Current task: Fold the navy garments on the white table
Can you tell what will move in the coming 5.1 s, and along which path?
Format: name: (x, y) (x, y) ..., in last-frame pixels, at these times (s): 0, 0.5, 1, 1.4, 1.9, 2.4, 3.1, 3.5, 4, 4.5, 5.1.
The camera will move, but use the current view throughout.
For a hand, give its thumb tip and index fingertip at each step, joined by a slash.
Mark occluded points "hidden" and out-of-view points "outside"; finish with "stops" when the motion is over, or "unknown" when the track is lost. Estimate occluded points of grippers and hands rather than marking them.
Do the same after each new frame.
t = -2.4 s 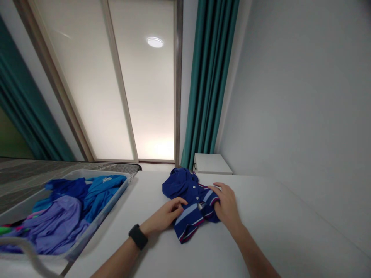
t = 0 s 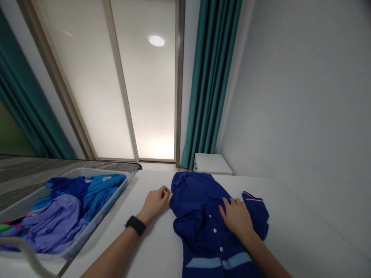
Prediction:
navy polo shirt with striped collar: (208, 220) (206, 217) (206, 219) (209, 219) (191, 215) (192, 215) (202, 214) (202, 215) (192, 218) (192, 217) (195, 217)
left hand: (170, 193)/(170, 196) (182, 179)/(180, 180) (181, 173)/(178, 169) (187, 202)/(187, 191) (158, 184)/(157, 178) (156, 193)/(156, 186) (177, 204)/(183, 206) (175, 196)/(175, 197) (133, 186)/(131, 183) (165, 204)/(165, 192) (162, 184)/(160, 184)
right hand: (222, 205)/(223, 200) (220, 206)/(217, 200) (220, 206)/(216, 198) (227, 201)/(225, 191) (226, 195)/(224, 186) (238, 206)/(233, 199) (187, 208)/(181, 199) (188, 208)/(179, 204) (189, 209)/(185, 200) (191, 215)/(187, 201) (182, 194)/(178, 186)

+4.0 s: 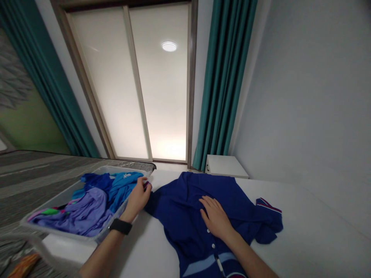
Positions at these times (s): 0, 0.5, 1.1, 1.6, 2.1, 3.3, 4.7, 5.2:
navy polo shirt with striped collar: (206, 218) (206, 217) (209, 218) (210, 215) (214, 217) (216, 212) (207, 210) (205, 211)
left hand: (151, 183)/(149, 180) (179, 202)/(179, 191) (176, 183)/(174, 183) (174, 169)/(174, 171) (179, 180)/(181, 177) (183, 179)/(186, 177) (188, 190)/(189, 181) (196, 198)/(195, 189)
right hand: (203, 209)/(199, 200) (205, 215)/(200, 201) (195, 194)/(191, 186) (204, 189)/(206, 182) (210, 184)/(204, 181) (261, 186)/(261, 178) (241, 193)/(239, 187) (239, 197)/(236, 191)

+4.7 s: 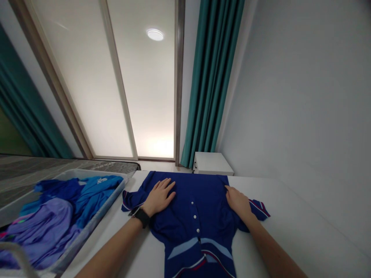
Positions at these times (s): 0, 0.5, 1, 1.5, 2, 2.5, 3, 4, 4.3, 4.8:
navy polo shirt with striped collar: (194, 212) (192, 215) (189, 213) (185, 213) (183, 214) (183, 214) (183, 214) (191, 212) (198, 211) (199, 211)
left hand: (174, 193)/(175, 183) (182, 202)/(182, 191) (214, 184)/(213, 177) (200, 180)/(199, 174) unknown
right hand: (228, 192)/(225, 186) (226, 196)/(223, 191) (227, 195)/(223, 189) (223, 196)/(223, 191) (216, 179)/(215, 174) (230, 176)/(229, 171) (227, 180)/(226, 175) (211, 183)/(212, 176) unknown

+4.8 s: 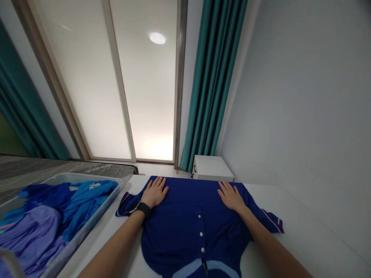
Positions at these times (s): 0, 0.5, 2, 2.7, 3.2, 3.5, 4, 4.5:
navy polo shirt with striped collar: (199, 219) (199, 219) (203, 222) (202, 222) (202, 223) (200, 221) (193, 218) (191, 218)
left hand: (167, 187)/(166, 179) (168, 187)/(166, 179) (163, 176)/(165, 176) (153, 179)/(154, 178) (160, 185)/(159, 177) (156, 183)/(155, 176) (149, 183)/(151, 175) (180, 195)/(178, 185)
right hand: (219, 191)/(220, 183) (184, 186)/(184, 178) (181, 195)/(182, 185) (190, 190)/(193, 181) unknown

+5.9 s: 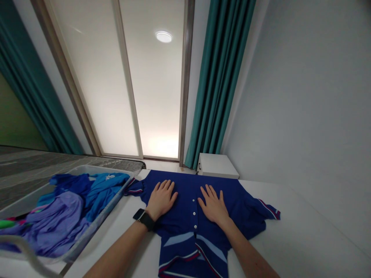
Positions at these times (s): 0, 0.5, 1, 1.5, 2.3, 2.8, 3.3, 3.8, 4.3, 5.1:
navy polo shirt with striped collar: (194, 207) (194, 208) (194, 208) (194, 208) (194, 208) (194, 208) (194, 207) (194, 208) (198, 205) (197, 199)
left hand: (177, 193)/(175, 183) (190, 218)/(191, 200) (187, 221)/(187, 201) (186, 220)/(187, 201) (190, 265)/(197, 221) (185, 263)/(196, 240) (184, 261)/(188, 261) (195, 252)/(192, 249) (217, 221)/(214, 226) (235, 193)/(238, 197)
right hand: (199, 197)/(202, 187) (194, 224)/(196, 202) (194, 233)/(192, 209) (204, 218)/(204, 203) (193, 258)/(191, 215) (198, 245)/(193, 215) (196, 250)/(193, 214) (201, 240)/(194, 215) (218, 214)/(217, 199) (245, 196)/(242, 199)

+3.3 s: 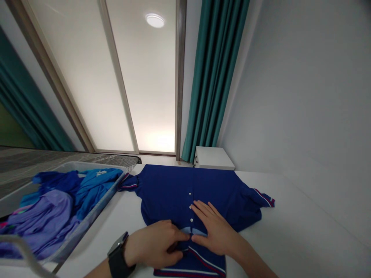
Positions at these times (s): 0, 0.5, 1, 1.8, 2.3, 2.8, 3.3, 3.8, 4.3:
navy polo shirt with striped collar: (191, 200) (191, 200) (195, 198) (194, 191) (192, 190) (194, 191) (195, 190) stops
left hand: (181, 254)/(185, 253) (192, 244)/(189, 241) (214, 213)/(211, 217) (231, 184)/(234, 188) (231, 183)/(235, 188) (232, 183)/(235, 188) (232, 185)/(235, 189) (243, 178)/(247, 181) (250, 185)/(251, 186)
right hand: (193, 241)/(190, 206) (198, 231)/(191, 207) (214, 205)/(214, 191) (242, 186)/(238, 189) (252, 191)/(251, 190) (265, 190)/(265, 185) (270, 189)/(273, 181) (267, 193)/(266, 189) (272, 187)/(268, 186)

